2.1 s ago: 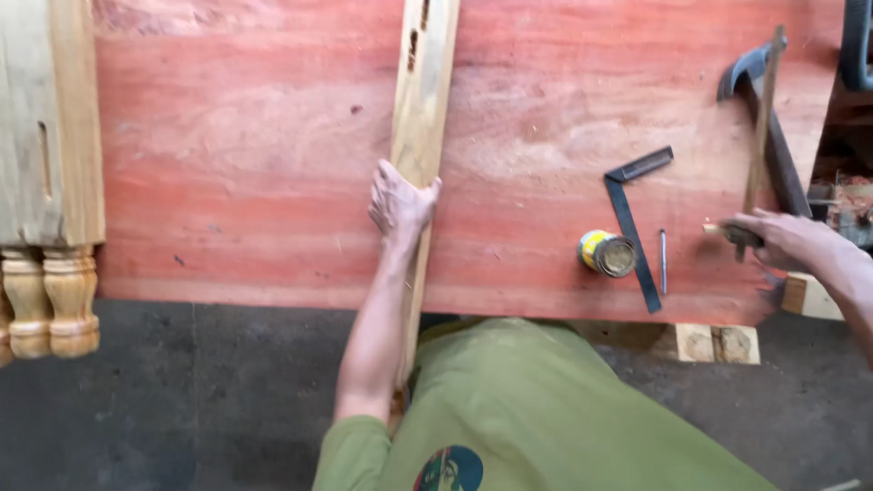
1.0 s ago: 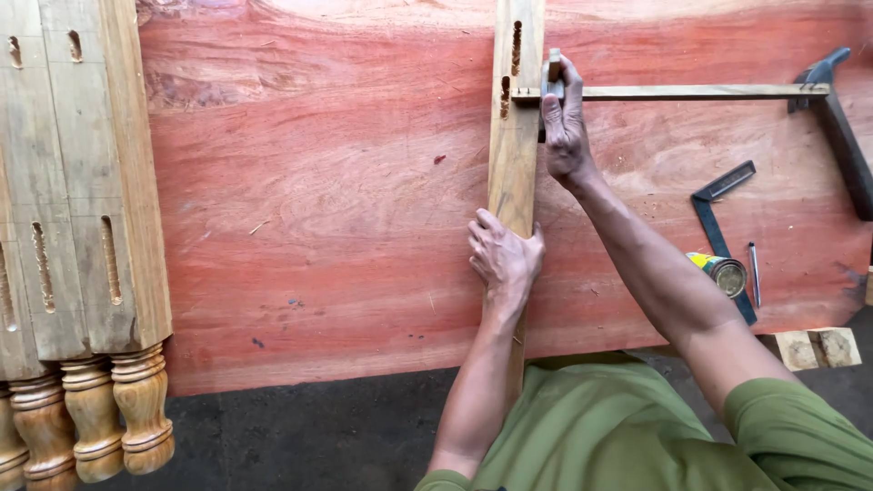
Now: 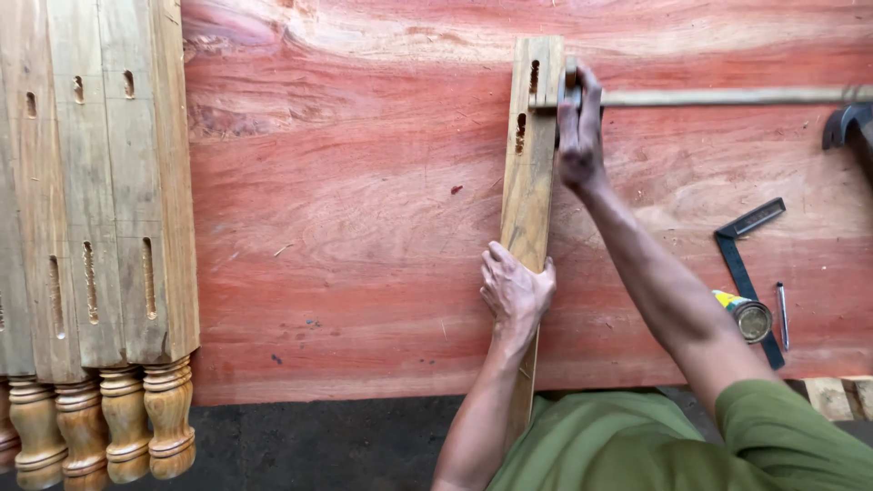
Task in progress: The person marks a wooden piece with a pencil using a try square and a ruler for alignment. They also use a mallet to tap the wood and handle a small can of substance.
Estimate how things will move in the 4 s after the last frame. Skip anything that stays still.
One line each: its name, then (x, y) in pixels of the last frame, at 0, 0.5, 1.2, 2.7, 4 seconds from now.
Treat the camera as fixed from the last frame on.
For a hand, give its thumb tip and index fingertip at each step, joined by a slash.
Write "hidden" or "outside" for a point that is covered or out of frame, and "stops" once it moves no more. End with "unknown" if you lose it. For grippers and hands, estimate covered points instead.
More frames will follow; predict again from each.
wooden table leg with mortises: (525, 232) (525, 232) (532, 242) (585, 249) (563, 274)
wooden marking gauge with long beam: (662, 98) (662, 53) (673, 40) outside outside
left hand: (548, 259)/(493, 246) (547, 260)/(497, 251) (551, 261)/(496, 248) (580, 286)/(541, 248) (583, 292)/(505, 240)
right hand: (570, 97)/(575, 63) (570, 55)/(579, 18) (571, 41)/(578, 4) (824, 359)/(819, 323) (828, 409)/(822, 367)

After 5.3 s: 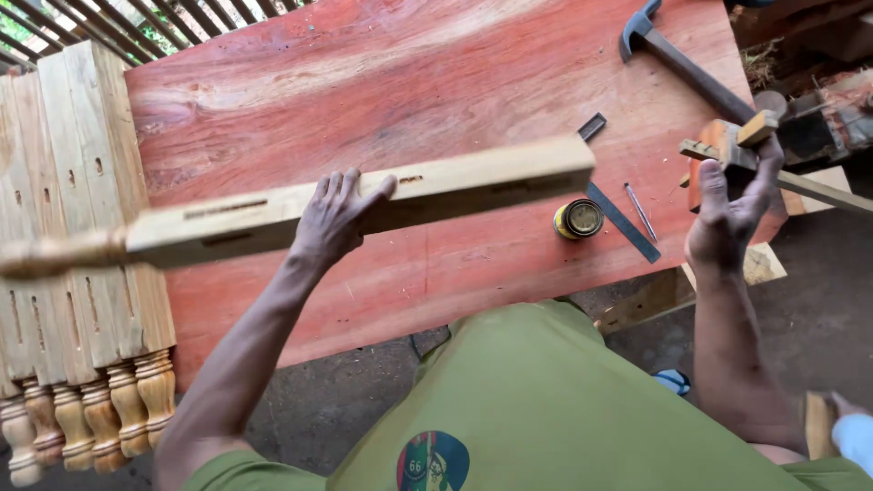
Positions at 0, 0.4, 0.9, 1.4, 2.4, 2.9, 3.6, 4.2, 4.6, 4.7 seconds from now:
wooden table leg with mortises: (297, 215) (359, 225) (375, 250) (373, 260) (381, 298) stops
wooden marking gauge with long beam: (780, 177) (793, 196) (660, 151) stops
small can with yellow label: (578, 218) (578, 218) (578, 218) (578, 218) (552, 248) (510, 253) (504, 247) stops
silver pencil: (640, 211) (640, 211) (640, 211) (630, 192) hidden hidden (535, 242) stops
left hand: (345, 226)/(391, 178) (362, 253)/(403, 197) (369, 281)/(385, 222) (372, 287)/(373, 236) (469, 275)/(421, 257) (529, 261)/(498, 252) (520, 252)/(501, 249) stops
right hand: (711, 161)/(758, 121) (715, 210)/(744, 176) (673, 220)/(667, 217) (629, 202)/(645, 195) (566, 282)/(555, 228) (525, 250)/(516, 231) (518, 246)/(514, 235) stops

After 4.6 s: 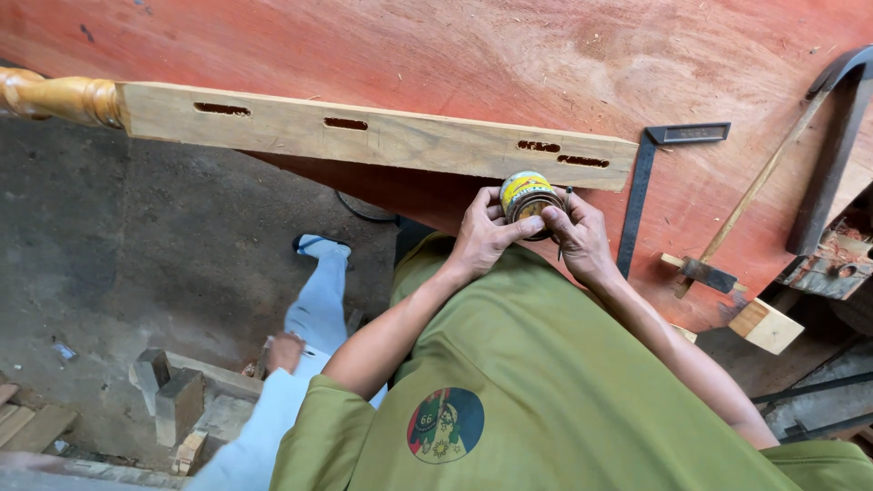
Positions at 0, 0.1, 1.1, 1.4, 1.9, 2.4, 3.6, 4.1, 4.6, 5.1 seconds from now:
silver pencil: (563, 225) (563, 226) (564, 195) (564, 194) (565, 197) (567, 196) (647, 167) (546, 158) (541, 156) (550, 158)
right hand: (544, 206)/(539, 193) (544, 204)/(537, 194) (543, 204)/(534, 199) (543, 205)/(536, 202) (539, 202)/(532, 197) (536, 204)/(532, 191) (658, 156)/(631, 161) (533, 155)/(523, 158) (528, 155)/(518, 160) (549, 155)/(540, 157)

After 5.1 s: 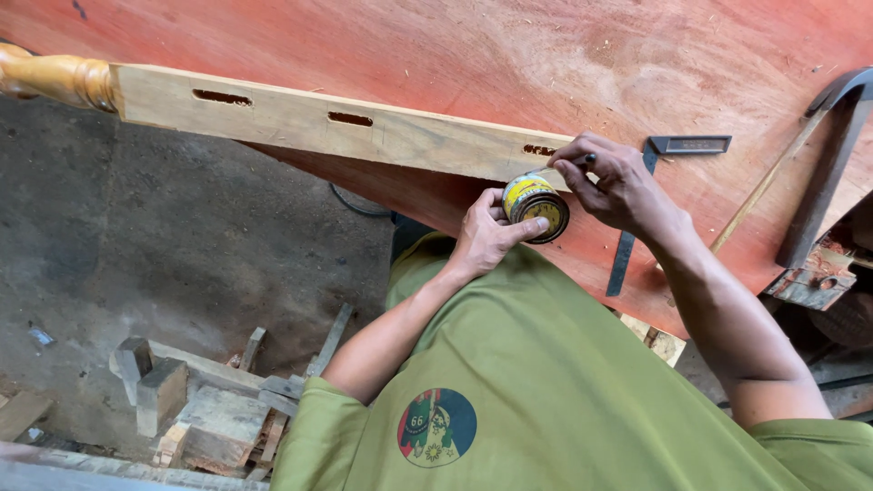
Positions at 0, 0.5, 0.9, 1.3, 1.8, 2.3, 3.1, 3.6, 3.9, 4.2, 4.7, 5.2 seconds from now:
wooden table leg with mortises: (346, 130) (346, 130) (346, 130) (346, 130) (346, 130) (367, 128) (383, 132) (376, 144) (367, 146) (357, 135) (350, 113) (371, 134)
small can with yellow label: (535, 209) (533, 209) (532, 209) (532, 209) (550, 242) (594, 259) stops
silver pencil: (562, 166) (568, 165) (569, 165) (567, 162) hidden hidden (517, 227) (485, 147) (492, 140) (498, 167) (523, 217) hidden
left hand: (544, 225)/(518, 201) (545, 223)/(519, 199) (544, 223)/(517, 197) (547, 225)/(521, 199) (569, 265)/(546, 233) (323, 155)/(343, 94) (345, 181)/(336, 130) (364, 192)/(337, 127) (284, 200)/(268, 192) (280, 200)/(241, 156) (244, 154)/(228, 97) (256, 155)/(225, 131)
right hand: (560, 163)/(551, 165) (568, 160)/(558, 163) (570, 159)/(559, 162) (548, 161)/(539, 167) (540, 269)/(584, 223) (573, 263)/(652, 264) (505, 212)/(508, 203) (469, 123)/(461, 155) (464, 108)/(463, 134) (477, 146)/(474, 160) (506, 200)/(505, 201) (598, 177)/(629, 186)

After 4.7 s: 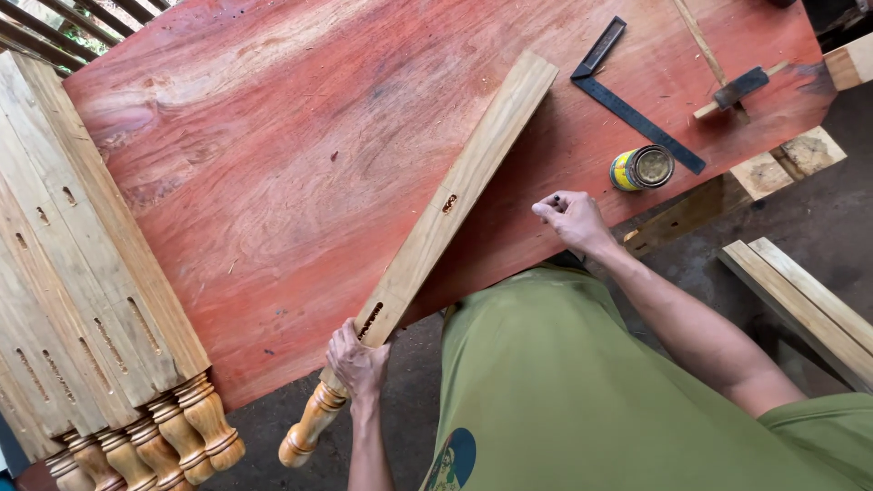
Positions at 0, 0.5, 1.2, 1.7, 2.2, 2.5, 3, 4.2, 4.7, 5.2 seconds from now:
wooden table leg with mortises: (413, 266) (434, 264) (431, 265) (429, 253) (438, 253) (378, 197) (387, 121) (419, 149) (421, 136) (407, 141)
wooden marking gauge with long beam: (705, 48) (705, 48) (705, 48) (705, 48) (705, 48) (705, 48) (705, 48) outside (673, 99) (621, 71)
silver pencil: (557, 203) hidden hidden hidden hidden (658, 111) stops
left hand: (388, 344)/(356, 321) (393, 338)/(369, 340) (405, 344)/(374, 334) (404, 331)/(368, 291) (436, 284)/(426, 236) (407, 222)/(428, 162) (363, 129)/(385, 91) (500, 191)/(506, 190) (481, 187)/(480, 173) (480, 202)/(469, 182)
right hand: (537, 207)/(537, 209) (566, 135)/(591, 115) (537, 93)/(563, 73) (568, 80)/(584, 74) (645, 129)/(633, 26) (669, 210)/(658, 137) (521, 228)/(536, 186) (774, 76)/(724, 37) (633, 193)/(582, 159) (569, 171)/(533, 144)

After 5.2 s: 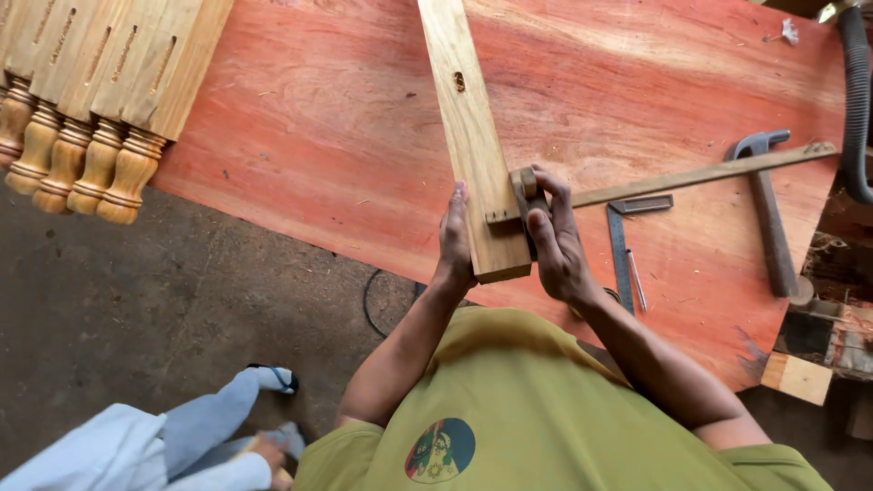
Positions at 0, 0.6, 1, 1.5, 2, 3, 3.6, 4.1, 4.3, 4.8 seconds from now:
wooden table leg with mortises: (462, 102) (460, 100) (451, 97) (455, 99) (456, 102) (439, 67) (413, 47) (413, 57) (426, 57) (423, 64)
wooden marking gauge with long beam: (628, 190) (632, 221) (588, 147) (573, 103) (620, 216) (661, 225) (607, 175) (600, 186) (616, 160) (612, 171)
left hand: (468, 183)/(474, 174) (457, 184)/(464, 175) (456, 186)/(465, 175) (454, 196)/(460, 187) (462, 186)/(475, 181) (445, 117)/(465, 116) (411, 86)/(453, 103) (407, 95)/(453, 108) (430, 117)/(464, 129) (411, 118)/(452, 125)
right hand: (538, 211)/(534, 175) (539, 244)/(535, 207) (510, 163)/(505, 138) (496, 115)/(491, 96) (533, 241)/(531, 210) (569, 260)/(600, 202) (511, 238)/(506, 184) (520, 258)/(506, 190) (520, 235)/(508, 169) (523, 240)/(511, 185)

